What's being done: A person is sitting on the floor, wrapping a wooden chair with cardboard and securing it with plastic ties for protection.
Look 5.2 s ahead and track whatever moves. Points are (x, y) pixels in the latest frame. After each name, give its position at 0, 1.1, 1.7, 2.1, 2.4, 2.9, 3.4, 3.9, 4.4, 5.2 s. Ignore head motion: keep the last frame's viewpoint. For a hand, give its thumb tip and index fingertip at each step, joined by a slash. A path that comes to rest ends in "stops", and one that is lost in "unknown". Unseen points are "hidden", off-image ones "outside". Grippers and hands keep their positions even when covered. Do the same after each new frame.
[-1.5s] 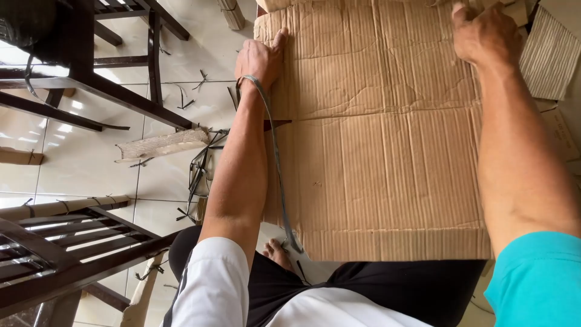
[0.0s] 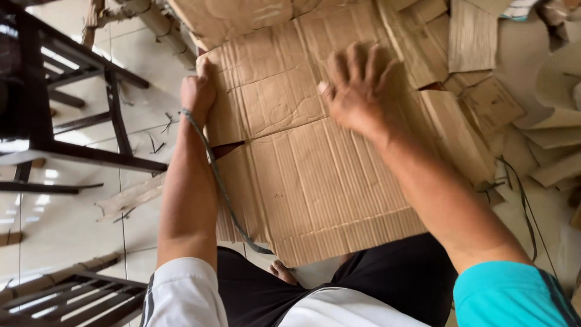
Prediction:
creased brown cardboard sheet: (331, 132) (331, 127) (330, 133) (340, 140) (336, 137) (332, 128) (334, 135) (328, 139) (328, 126) (332, 117)
long dark plastic tie: (216, 177) (247, 259) (223, 245) (216, 241) (247, 251) (282, 256) (282, 254) (286, 251) (285, 247) (267, 247)
left hand: (206, 60)/(209, 85) (268, 181)/(227, 162) (231, 172)/(219, 185) (216, 168)/(214, 186) (310, 187)/(300, 154) (365, 217)/(351, 165) (362, 215)/(350, 166) (374, 216)/(352, 163) (370, 201)/(345, 159) (341, 208)/(325, 158)
right hand: (325, 82)/(345, 57) (359, 123)/(382, 82) (428, 105)/(457, 119) (441, 97)/(457, 98) (448, 93)/(456, 120) (438, 99)/(456, 116) (387, 177)/(386, 126) (370, 220)/(356, 156) (356, 207)/(355, 154) (384, 203)/(377, 141)

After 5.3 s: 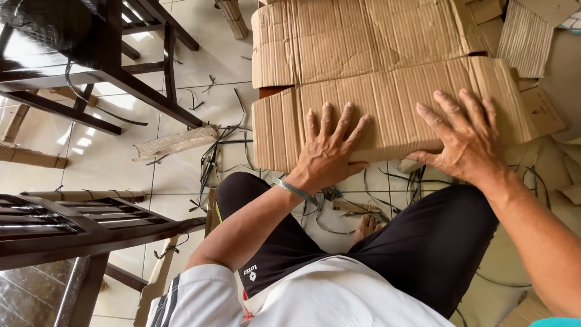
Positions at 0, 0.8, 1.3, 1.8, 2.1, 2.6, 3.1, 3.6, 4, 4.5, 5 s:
creased brown cardboard sheet: (381, 74) (380, 76) (377, 77) (369, 81) (367, 92) (359, 114) (353, 102) (351, 99) (366, 97) (362, 103) (361, 101)
long dark plastic tie: (294, 190) (271, 195) (281, 151) (280, 139) (276, 145) (252, 154) (250, 145) (236, 160) (256, 194) (294, 210) (318, 224)
left hand: (369, 168)/(367, 115) (340, 173)/(341, 119) (328, 85)/(303, 56) (305, 29)/(258, 29) (291, 20)/(264, 47) (266, 46)/(268, 32) (273, 34)/(252, 15) (281, 58)/(273, 43) (306, 74)/(296, 56) (335, 163)/(329, 137) (328, 205)/(322, 176)
right hand: (414, 163)/(421, 104) (431, 158)/(439, 99) (430, 81)/(443, 40) outside outside/(449, 28) (447, 19)/(453, 57) (428, 37)/(446, 10) (395, 54)/(402, 41) (262, 231)/(266, 188) (327, 222)/(324, 236) (367, 219)/(361, 223)

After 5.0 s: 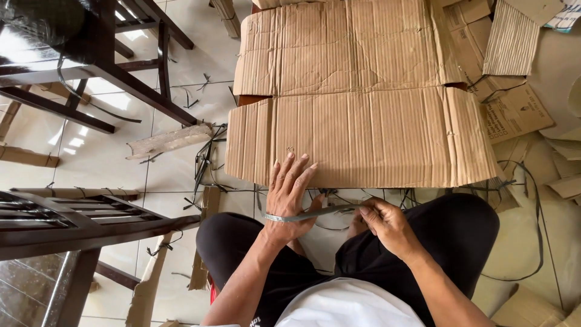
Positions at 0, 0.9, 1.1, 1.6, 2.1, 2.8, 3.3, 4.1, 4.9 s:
creased brown cardboard sheet: (354, 94) (354, 94) (354, 94) (354, 94) (354, 94) (356, 60) (359, 28) (367, 18) outside
partly wrapped reddish wooden chair: (350, 86) (350, 86) (350, 86) (352, 88) (349, 91) (351, 89) (345, 83) (342, 68) (345, 38)
long dark plastic tie: (313, 214) (337, 214) (343, 196) (361, 194) (357, 190) (358, 155) (351, 132) (345, 121) (347, 103)
left hand: (324, 195)/(317, 165) (288, 197)/(299, 196) (277, 198)/(271, 188) (274, 175)/(254, 159) (276, 167)/(259, 152) (279, 158)/(266, 145) (271, 138)/(256, 122) (265, 120)/(250, 107) (259, 96)/(244, 91)
right hand: (362, 209)/(356, 214) (379, 229)/(375, 225) (405, 208)/(406, 203) (429, 181)/(446, 166) (419, 173)/(422, 174) (419, 141)/(440, 147) (429, 112)/(445, 120) (430, 96)/(446, 114) (432, 85)/(445, 91)

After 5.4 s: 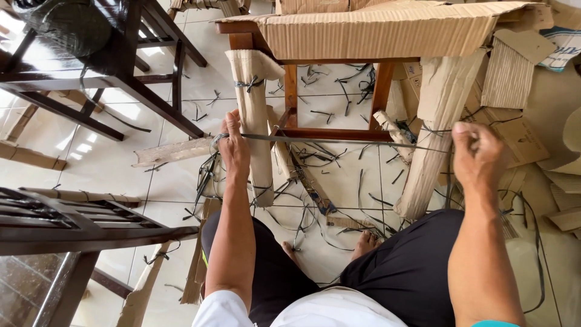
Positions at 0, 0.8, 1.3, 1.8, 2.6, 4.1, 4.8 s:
long dark plastic tie: (350, 141) (372, 137) (371, 188) (349, 165) (289, 171) (279, 140) (354, 153)
left hand: (226, 116)/(239, 111) (186, 122)/(196, 118) (214, 124)/(223, 119) (270, 143)/(280, 137) (268, 139)/(277, 147) (252, 133)/(256, 129) (347, 164)/(354, 153)
right hand: (458, 123)/(461, 129) (549, 147)/(548, 154) (532, 159)/(518, 162) (419, 180)/(422, 143) (294, 187)/(291, 186) (290, 149)/(287, 154) (354, 161)/(353, 159)

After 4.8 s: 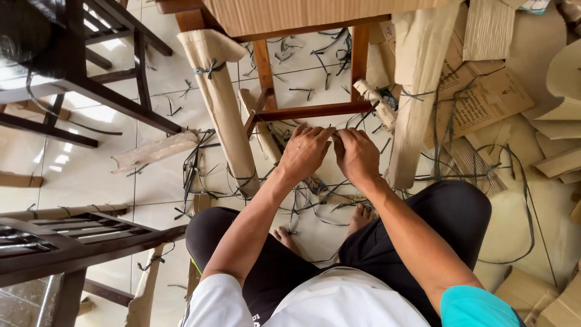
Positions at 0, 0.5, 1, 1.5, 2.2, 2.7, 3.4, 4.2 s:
long dark plastic tie: (334, 131) (378, 115) (396, 117) (392, 112) (318, 123) (319, 126) (328, 137) (330, 119)
left hand: (328, 144)/(334, 132) (353, 123)/(355, 122) (379, 120)/(386, 119) (339, 126)/(335, 105) (230, 180)/(231, 179) (292, 156)/(308, 157) (247, 120)/(253, 136) (301, 149)/(301, 151)
right hand: (335, 139)/(334, 137) (404, 137)/(397, 131) (427, 100)/(430, 86) (427, 126)/(416, 116) (436, 109)/(431, 112) (409, 134)/(386, 140) (404, 131)/(385, 136) (372, 151)/(360, 170)

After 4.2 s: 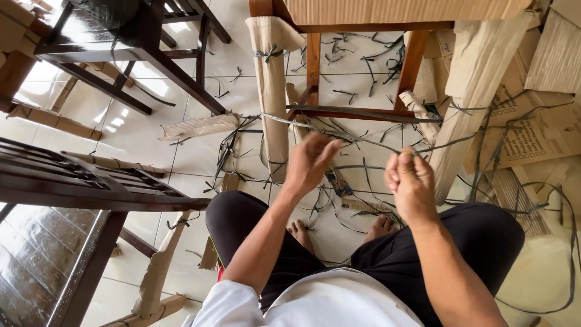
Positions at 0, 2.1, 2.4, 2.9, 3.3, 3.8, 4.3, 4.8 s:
creased brown cardboard sheet: (399, 11) (399, 11) (399, 11) (399, 11) (399, 11) outside (439, 18) (413, 84)
partly wrapped reddish wooden chair: (368, 55) (368, 55) (368, 55) (368, 55) (368, 55) (389, 34) (389, 70) (369, 105)
long dark plastic tie: (372, 115) (379, 64) (386, 65) outside outside outside (397, 5) (375, 105)
right hand: (409, 153)/(393, 170) (580, 121)/(547, 132) (548, 126)/(520, 134) (505, 125)/(485, 133) (498, 123)/(481, 131) (479, 123)/(469, 125) (476, 152)/(460, 157) (448, 187)/(433, 196)

